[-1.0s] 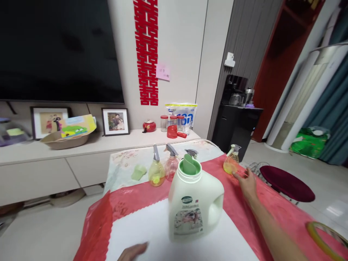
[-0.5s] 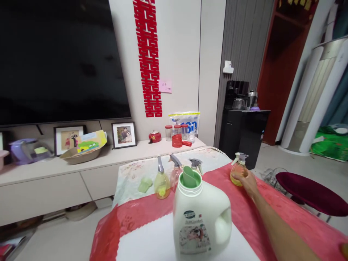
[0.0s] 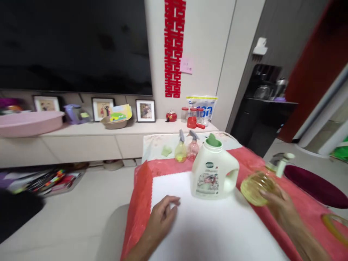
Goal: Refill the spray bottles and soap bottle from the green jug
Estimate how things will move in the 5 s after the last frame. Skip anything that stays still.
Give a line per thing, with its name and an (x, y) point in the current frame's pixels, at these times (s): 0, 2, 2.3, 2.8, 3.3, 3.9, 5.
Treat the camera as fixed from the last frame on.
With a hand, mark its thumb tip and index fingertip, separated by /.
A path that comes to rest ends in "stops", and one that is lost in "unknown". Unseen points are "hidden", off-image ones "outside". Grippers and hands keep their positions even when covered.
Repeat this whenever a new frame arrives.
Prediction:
ribbed yellow spray bottle: (258, 188) (277, 224) (254, 160) (236, 143) (232, 139) (230, 135) (227, 129)
grey spray head with tube: (282, 160) (166, 193) (173, 200) stops
left hand: (176, 208)/(179, 203) (174, 195)/(174, 188) (182, 206)/(184, 197) stops
right hand: (258, 188)/(255, 175) (266, 222)/(270, 185) (244, 167)/(251, 139) (240, 149)/(233, 126) (240, 144)/(228, 125) (243, 138)/(226, 123) (240, 126)/(221, 120)

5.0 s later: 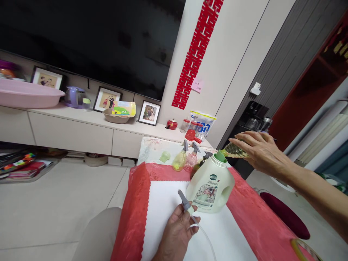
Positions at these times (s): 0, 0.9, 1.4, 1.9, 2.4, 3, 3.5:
ribbed yellow spray bottle: (237, 150) (239, 158) outside outside outside outside outside
grey spray head with tube: (185, 202) (183, 202) (169, 193) (186, 203) (197, 222) (200, 226) (192, 223)
left hand: (189, 210)/(189, 204) (189, 209)/(188, 203) (176, 197)/(174, 192) (197, 218)/(191, 205) (207, 240)/(206, 225) (207, 239)/(210, 233) (204, 236)/(214, 254)
right hand: (245, 149)/(231, 141) (243, 162)/(238, 147) outside/(245, 237) outside/(233, 243) outside/(224, 244) outside/(210, 249) outside/(203, 260)

